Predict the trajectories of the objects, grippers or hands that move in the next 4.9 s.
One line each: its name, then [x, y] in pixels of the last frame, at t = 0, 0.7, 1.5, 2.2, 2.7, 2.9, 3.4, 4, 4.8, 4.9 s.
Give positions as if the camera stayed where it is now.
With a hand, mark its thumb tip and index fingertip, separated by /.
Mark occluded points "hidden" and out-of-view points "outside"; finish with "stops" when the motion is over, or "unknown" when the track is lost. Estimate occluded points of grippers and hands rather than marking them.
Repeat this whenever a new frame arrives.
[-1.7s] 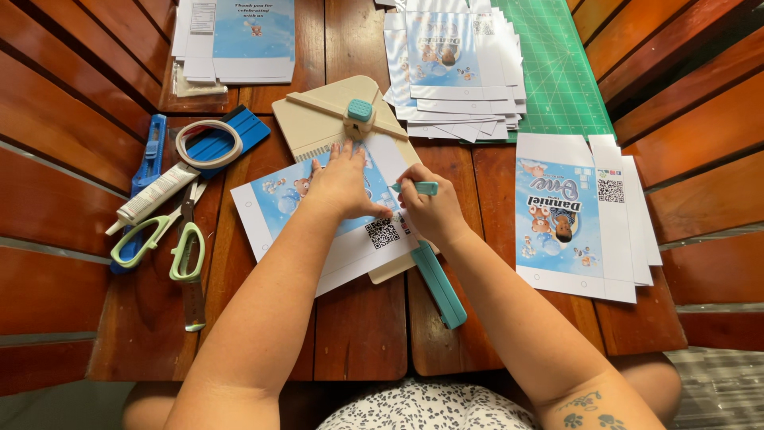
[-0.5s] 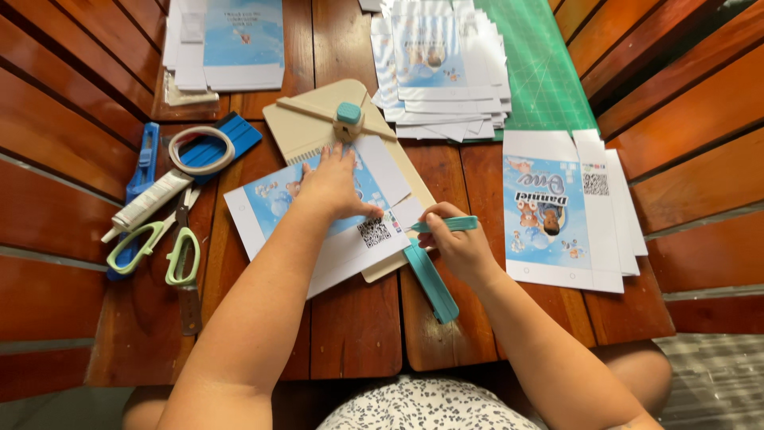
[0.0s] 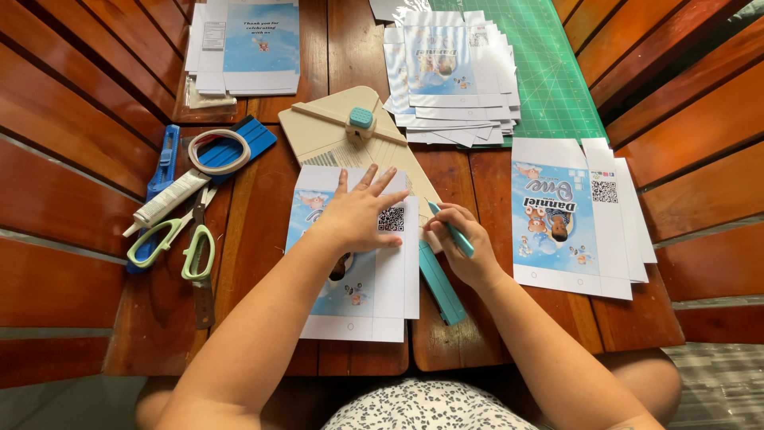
printed blue and white box template sheet: [355, 253] [339, 227] [342, 225] [340, 225] [341, 225] [344, 222] [340, 224] stops
teal scoring tool: [450, 228] [424, 206] [426, 203] [427, 204] [428, 204] [428, 204] [427, 202] [392, 143] [385, 145] [385, 146]
left hand: [404, 245]/[405, 192] [381, 195]/[357, 148] stops
right hand: [431, 223]/[433, 226] [398, 225]/[418, 206] [404, 219]/[419, 203] [405, 217]/[420, 203] [406, 218]/[421, 205] [406, 217]/[421, 205] [405, 219]/[419, 202] [383, 136]/[374, 138] [378, 139]/[370, 143] [377, 142]/[369, 146]

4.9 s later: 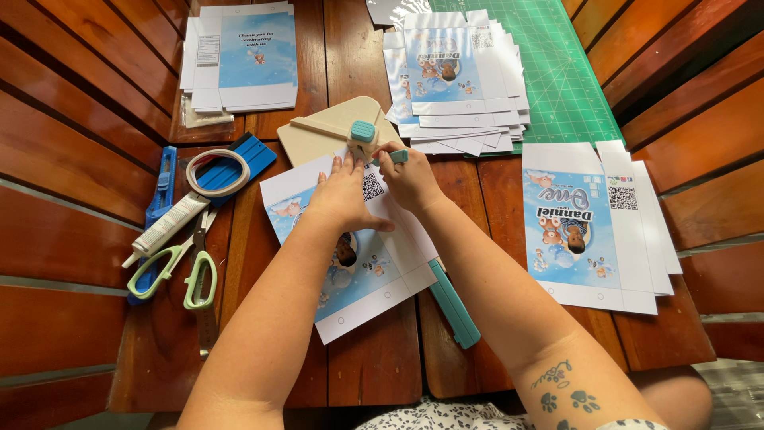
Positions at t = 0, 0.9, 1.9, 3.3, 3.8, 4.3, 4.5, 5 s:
printed blue and white box template sheet: [347, 246] [346, 241] [380, 256] [381, 253] stops
teal scoring tool: [390, 158] [450, 244] [456, 209] stops
left hand: [396, 229]/[360, 160] [397, 227]/[361, 158] [429, 239]/[392, 174] [385, 222]/[368, 175] [392, 230]/[373, 179] [405, 244]/[374, 179] stops
right hand: [381, 154]/[373, 158] [438, 238]/[426, 241] [427, 218]/[442, 210] [423, 226]/[443, 216] stops

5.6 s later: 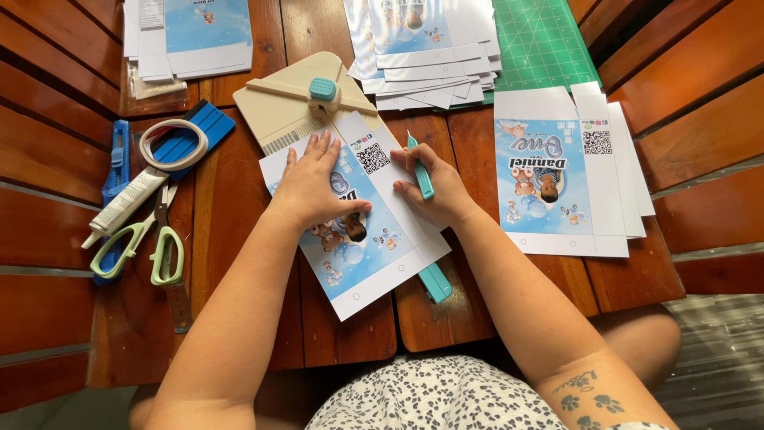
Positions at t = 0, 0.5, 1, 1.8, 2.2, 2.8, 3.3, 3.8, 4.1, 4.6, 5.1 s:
printed blue and white box template sheet: [353, 215] [352, 216] [353, 219] [351, 218] [350, 218] [351, 217] [351, 215] [354, 213] [354, 213] [346, 228] [307, 216]
teal scoring tool: [420, 167] [420, 166] [385, 135] [373, 140] [374, 140] [378, 152] [407, 191] [448, 249] [462, 269] [520, 209] [422, 206]
left hand: [374, 207]/[338, 142] [374, 206]/[338, 141] [377, 209]/[336, 141] [375, 208]/[336, 142] [375, 208]/[336, 141] [375, 208]/[336, 140] [377, 207]/[336, 139] [378, 207]/[336, 140] [379, 207]/[337, 140] [397, 209]/[392, 166] [367, 182]/[336, 151]
right hand: [393, 186]/[412, 172] [393, 186]/[411, 172] [370, 126]/[359, 124] [362, 139]/[353, 137] [363, 138]/[354, 137] [366, 147]/[356, 147] [394, 188]/[386, 189] [434, 241]/[423, 241] [449, 261]/[436, 260] [506, 194]/[486, 190] [392, 228]/[415, 212]

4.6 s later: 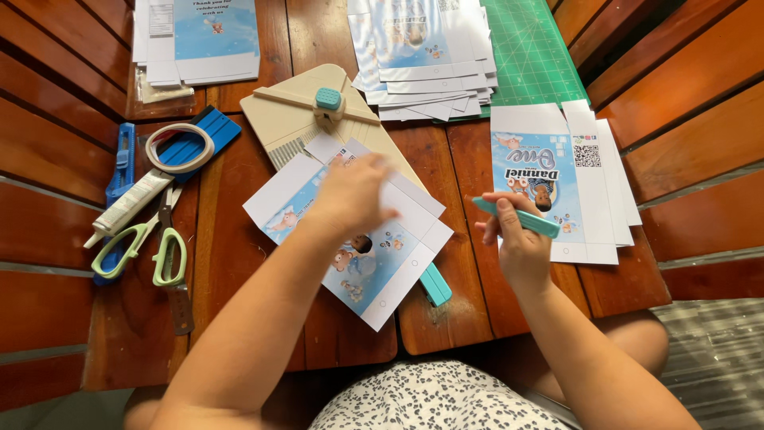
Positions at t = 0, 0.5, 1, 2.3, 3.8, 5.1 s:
printed blue and white box template sheet: [347, 232] [309, 220] [299, 203] stops
teal scoring tool: [517, 216] [423, 211] [400, 177] [402, 177] [359, 124] [398, 181]
left hand: [398, 215]/[393, 173] [369, 188]/[339, 157] [361, 181]/[331, 133] [362, 182]/[330, 130] [367, 190]/[330, 131] [366, 187]/[330, 130]
right hand: [504, 201]/[484, 197] [393, 232]/[416, 217] [380, 200]/[396, 182] [379, 196]/[396, 180] [349, 121]/[342, 120] [388, 181]/[380, 180]

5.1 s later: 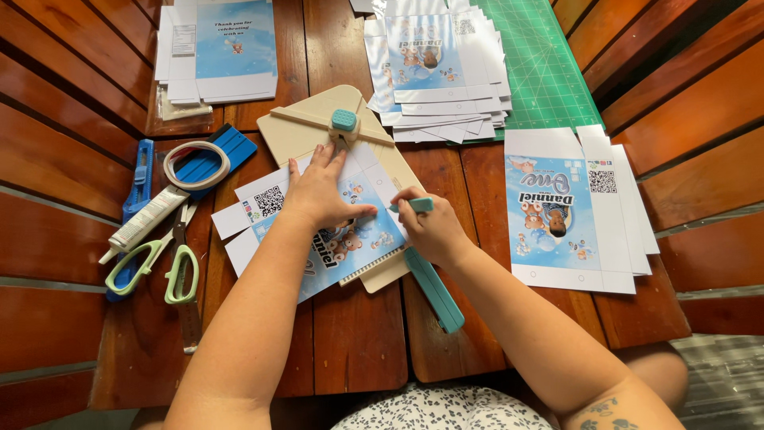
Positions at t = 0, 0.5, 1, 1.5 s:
printed blue and white box template sheet: [313, 223] [315, 223] [318, 226] [396, 115]
teal scoring tool: [412, 205] [443, 227] [411, 181] [504, 149]
left hand: [380, 211]/[345, 153] [380, 211]/[346, 153] [380, 210]/[343, 151] [333, 153]/[262, 106]
right hand: [402, 205]/[394, 204] [429, 230]/[422, 236] [394, 202]/[402, 195] [476, 151]/[480, 150]

